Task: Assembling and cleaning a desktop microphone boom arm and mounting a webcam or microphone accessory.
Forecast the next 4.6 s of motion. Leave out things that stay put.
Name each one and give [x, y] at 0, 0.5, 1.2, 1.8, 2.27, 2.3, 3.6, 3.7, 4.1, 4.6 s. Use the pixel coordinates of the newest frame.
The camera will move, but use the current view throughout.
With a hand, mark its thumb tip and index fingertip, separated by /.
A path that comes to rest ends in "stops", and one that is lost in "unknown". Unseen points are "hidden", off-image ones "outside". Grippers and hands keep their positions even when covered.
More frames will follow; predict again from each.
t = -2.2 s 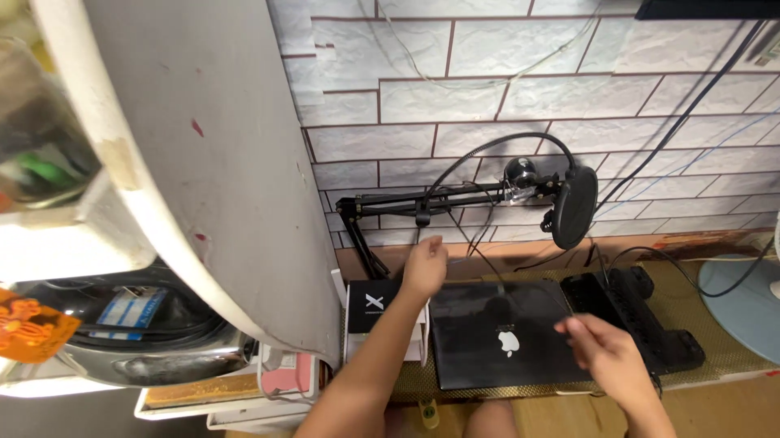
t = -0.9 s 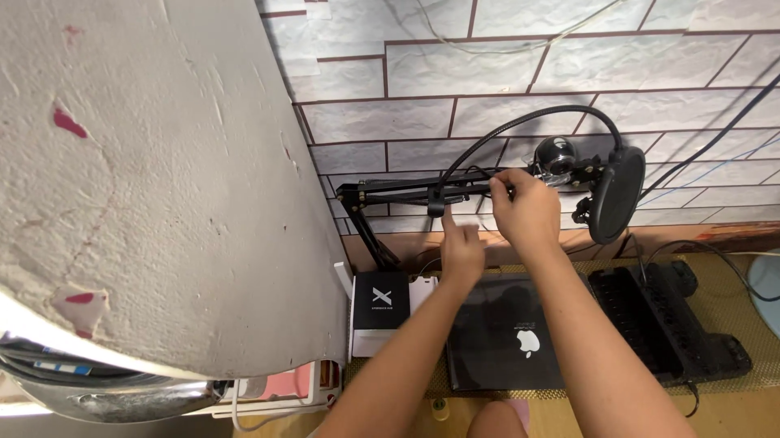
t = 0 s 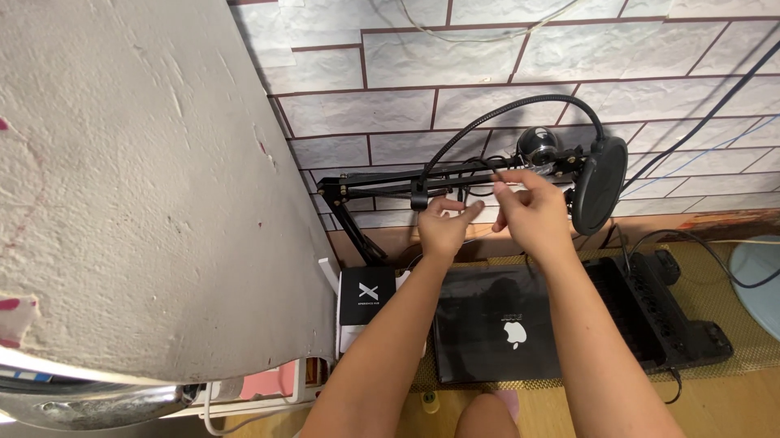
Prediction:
thin black USB cable: [487, 192] [477, 182] [502, 249] [503, 249] [475, 249] [474, 253] [448, 231] [449, 227] [472, 242] [454, 268]
left hand: [474, 201]/[459, 207] [466, 184]/[468, 183] [468, 185]/[464, 184] [462, 189]/[479, 186] [473, 285]/[488, 286] [472, 291]/[486, 291] [440, 238]/[432, 246] [447, 241]/[444, 253] [482, 169]/[474, 177] [538, 227]/[514, 172]
right hand: [498, 183]/[497, 179] [480, 187]/[478, 188] [473, 178]/[464, 189] [474, 163]/[466, 183] [491, 223]/[496, 199] [490, 231]/[498, 201] [446, 229]/[450, 216] [452, 225]/[446, 222] [459, 250]/[454, 246] [449, 279]/[448, 286]

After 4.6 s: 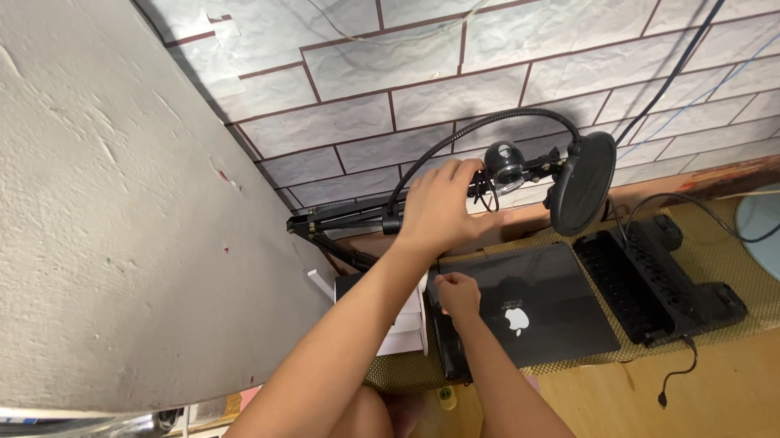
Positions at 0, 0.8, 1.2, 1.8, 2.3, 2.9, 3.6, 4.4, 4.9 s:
thin black USB cable: [439, 265] [448, 253] [469, 254] [463, 230] [440, 253] [461, 270] [450, 234] [432, 239] [420, 254]
left hand: [508, 217]/[478, 164] [453, 176]/[454, 176] [473, 188]/[461, 163] [458, 328]/[460, 310] [379, 245]/[398, 255] [457, 252]/[448, 238] [444, 199]/[429, 202] [450, 370]/[455, 380] [448, 373]/[451, 378]
right hand: [439, 275]/[440, 282] [452, 287]/[448, 298] [473, 308]/[465, 314] [449, 328]/[445, 333] [537, 346]/[551, 348] [486, 190]/[479, 181] [449, 179]/[427, 170] [407, 265]/[425, 244] [434, 235]/[434, 232]

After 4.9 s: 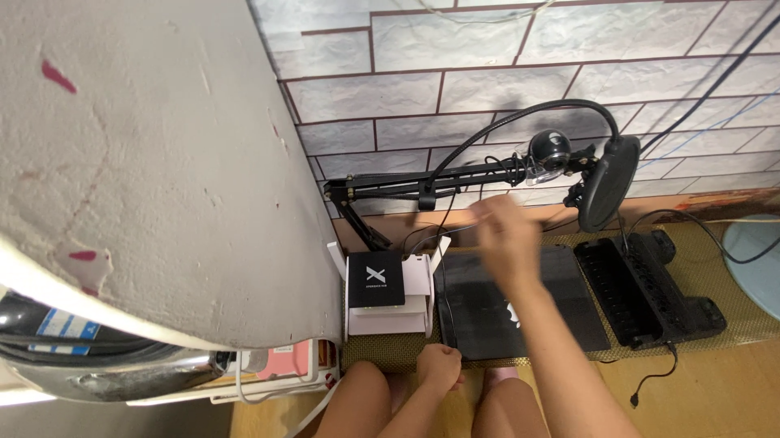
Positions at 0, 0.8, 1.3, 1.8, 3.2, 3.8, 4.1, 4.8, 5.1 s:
round black webcam with clear clip: [548, 152] [548, 152] [548, 152] [548, 152] [548, 152] [548, 152] [548, 152] [542, 147] [536, 143]
thin black USB cable: [439, 237] [484, 249] [461, 243] [457, 233] [441, 226] [442, 217] [452, 210] stops
left hand: [456, 353]/[457, 358] [440, 391]/[433, 386] [455, 377]/[450, 381] [443, 349]/[439, 346] [435, 337]/[432, 332] [444, 346]/[435, 336] [483, 264]/[481, 252] [558, 177]/[538, 131] [550, 177]/[531, 126]
right hand: [476, 210]/[476, 207] [492, 338]/[454, 304] [456, 282]/[462, 274] [449, 261]/[450, 261] [436, 242]/[443, 237] [486, 317]/[487, 315] [501, 332]/[501, 331] [506, 367]/[505, 363] [509, 364]/[505, 361]

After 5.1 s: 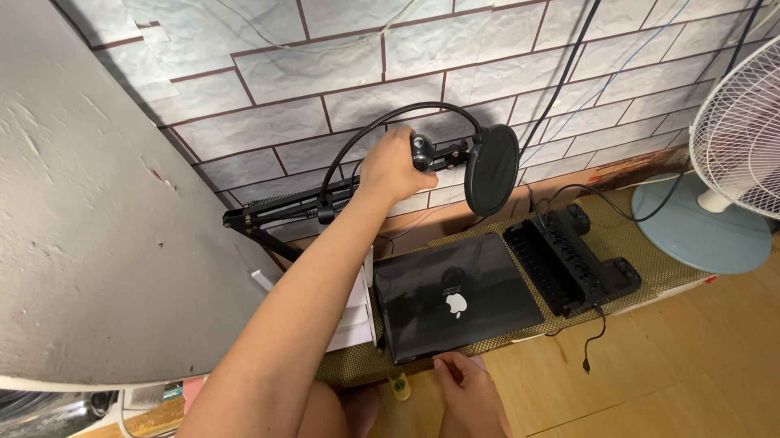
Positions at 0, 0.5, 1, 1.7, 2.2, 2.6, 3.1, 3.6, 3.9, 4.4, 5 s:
black microphone boom arm with pop filter: [334, 197] [334, 197] [334, 197] [342, 194] [335, 174] [332, 168] [337, 166] [339, 169] [338, 171] [333, 178] [333, 178]
round black webcam with clear clip: [420, 152] [422, 159] [419, 152] [423, 153] [414, 126] [401, 115] [401, 125] stops
left hand: [433, 182]/[410, 138] [426, 150]/[440, 135] [427, 150]/[424, 132] [265, 212]/[251, 203] [254, 187]/[247, 178] [252, 184]/[248, 178] [252, 186]/[247, 179] [257, 184]/[225, 178] [266, 202]/[227, 190] [381, 355]/[388, 338] [416, 358]/[387, 347]
right hand: [437, 363]/[437, 361] [423, 253]/[424, 250] [410, 173]/[426, 164] [453, 167]/[443, 169] [437, 142]/[442, 139] [431, 132]/[434, 133] [431, 195]/[429, 202] [478, 352]/[469, 344] [485, 358]/[476, 349] [522, 340]/[517, 335] [515, 303]/[533, 297]

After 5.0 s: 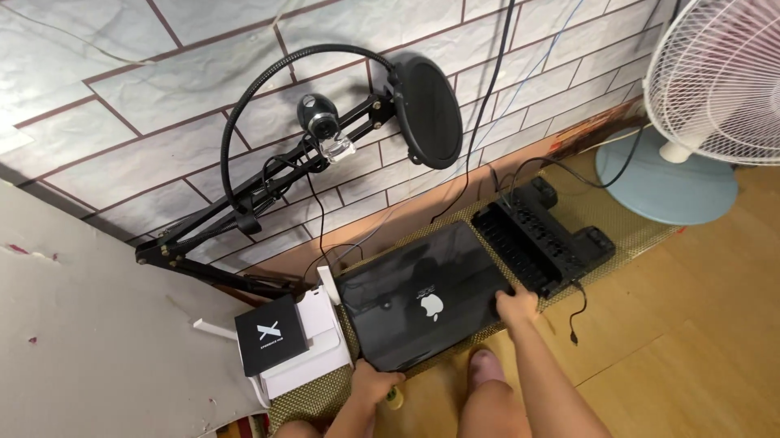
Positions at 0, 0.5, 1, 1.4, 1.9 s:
left hand: [402, 374]/[370, 366] [399, 372]/[359, 344] [397, 370]/[360, 343] [296, 359]/[295, 360] [254, 338]/[228, 308]
right hand: [499, 292]/[517, 283] [497, 293]/[511, 282] [507, 293]/[518, 282] [401, 302]/[396, 298] [314, 321]/[323, 299]

